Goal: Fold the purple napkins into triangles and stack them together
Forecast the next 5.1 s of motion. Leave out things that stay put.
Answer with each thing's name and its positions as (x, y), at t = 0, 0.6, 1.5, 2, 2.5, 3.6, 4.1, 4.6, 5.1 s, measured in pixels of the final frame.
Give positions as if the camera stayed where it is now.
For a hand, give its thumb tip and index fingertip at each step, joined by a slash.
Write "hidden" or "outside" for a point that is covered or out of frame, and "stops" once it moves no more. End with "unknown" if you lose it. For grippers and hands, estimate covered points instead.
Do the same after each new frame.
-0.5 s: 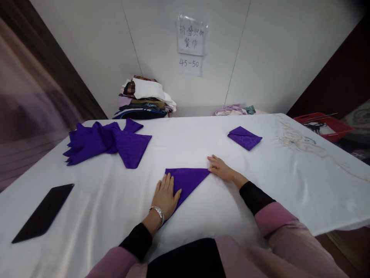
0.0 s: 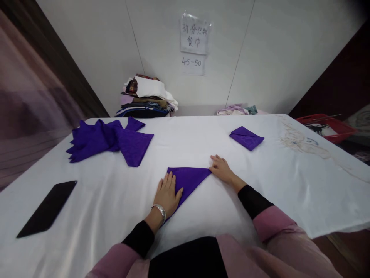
purple triangular napkin: (184, 182) (185, 182) (184, 182) (184, 182) (183, 186) (179, 190) (181, 185) (178, 189) (176, 189)
right hand: (210, 169)/(212, 172) (214, 167)/(214, 168) (188, 180)/(191, 166) (195, 176)/(196, 160) (178, 185)/(176, 170) stops

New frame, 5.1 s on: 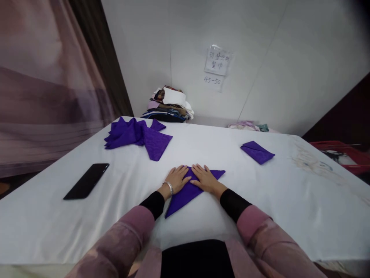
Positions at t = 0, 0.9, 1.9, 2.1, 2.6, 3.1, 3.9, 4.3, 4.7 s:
purple triangular napkin: (188, 187) (193, 184) (192, 185) (194, 184) (194, 185) (194, 177) (197, 169) stops
left hand: (190, 177)/(190, 169) (200, 183)/(194, 169) (193, 178)/(193, 170) (193, 177)/(192, 170) (185, 177)/(186, 173) (184, 178)/(185, 172) (186, 171)/(187, 168) stops
right hand: (191, 182)/(191, 168) (199, 174)/(198, 162) (202, 189)/(200, 174) (214, 174)/(213, 164) (199, 210)/(190, 201) (197, 197)/(192, 195) (204, 157)/(206, 157) (203, 157)/(204, 160) (204, 158)/(203, 157)

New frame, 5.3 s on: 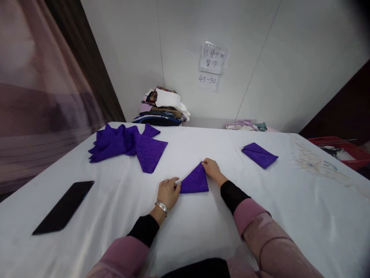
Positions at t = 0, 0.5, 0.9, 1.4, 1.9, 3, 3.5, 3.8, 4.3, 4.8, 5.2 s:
left hand: (179, 183)/(181, 179) (177, 186)/(176, 182) (176, 188)/(176, 190) (178, 185)/(179, 182) (206, 193)/(201, 178) (204, 191)/(200, 176) (202, 191)/(200, 176) (201, 192)/(198, 176) (178, 199)/(169, 183) (194, 187)/(184, 172) (184, 195)/(175, 179)
right hand: (203, 163)/(202, 165) (203, 163)/(203, 165) (203, 163)/(203, 163) (203, 163)/(202, 163) (202, 162)/(203, 163) (190, 167)/(191, 159) (185, 178)/(186, 166) (187, 176)/(188, 165) (186, 180)/(188, 167) stops

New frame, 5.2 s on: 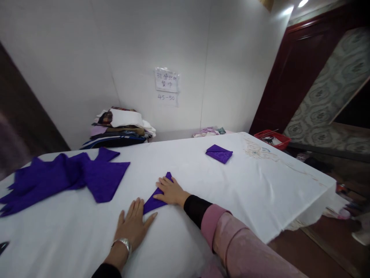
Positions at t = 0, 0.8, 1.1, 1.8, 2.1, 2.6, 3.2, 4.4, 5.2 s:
right hand: (154, 196)/(156, 183) (156, 198)/(157, 185) (156, 198)/(157, 184) (160, 190)/(163, 179) (163, 185)/(166, 175) (164, 184)/(167, 175) (169, 174)/(173, 167) (158, 189)/(161, 180) unknown

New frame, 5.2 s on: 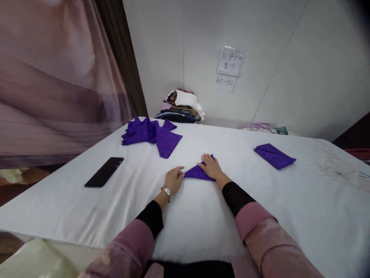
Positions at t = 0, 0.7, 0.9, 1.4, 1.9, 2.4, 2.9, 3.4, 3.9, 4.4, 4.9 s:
left hand: (183, 174)/(185, 168) (207, 177)/(201, 164) (206, 177)/(200, 165) (210, 176)/(202, 163) (213, 180)/(207, 166) (213, 180)/(206, 165) (212, 180)/(206, 165) (211, 180)/(206, 165) (209, 180)/(206, 165) stops

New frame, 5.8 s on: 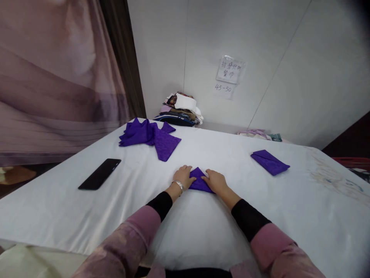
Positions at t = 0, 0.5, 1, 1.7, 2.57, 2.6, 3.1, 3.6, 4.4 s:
left hand: (195, 178)/(193, 168) (200, 183)/(201, 172) (202, 183)/(202, 172) (175, 189)/(176, 185) (173, 187)/(176, 185) (173, 186)/(176, 185) (168, 187)/(172, 186) (203, 186)/(201, 173) (202, 185)/(199, 171)
right hand: (202, 176)/(205, 174) (198, 181)/(198, 171) (203, 198)/(203, 181) (203, 199)/(204, 181) unknown

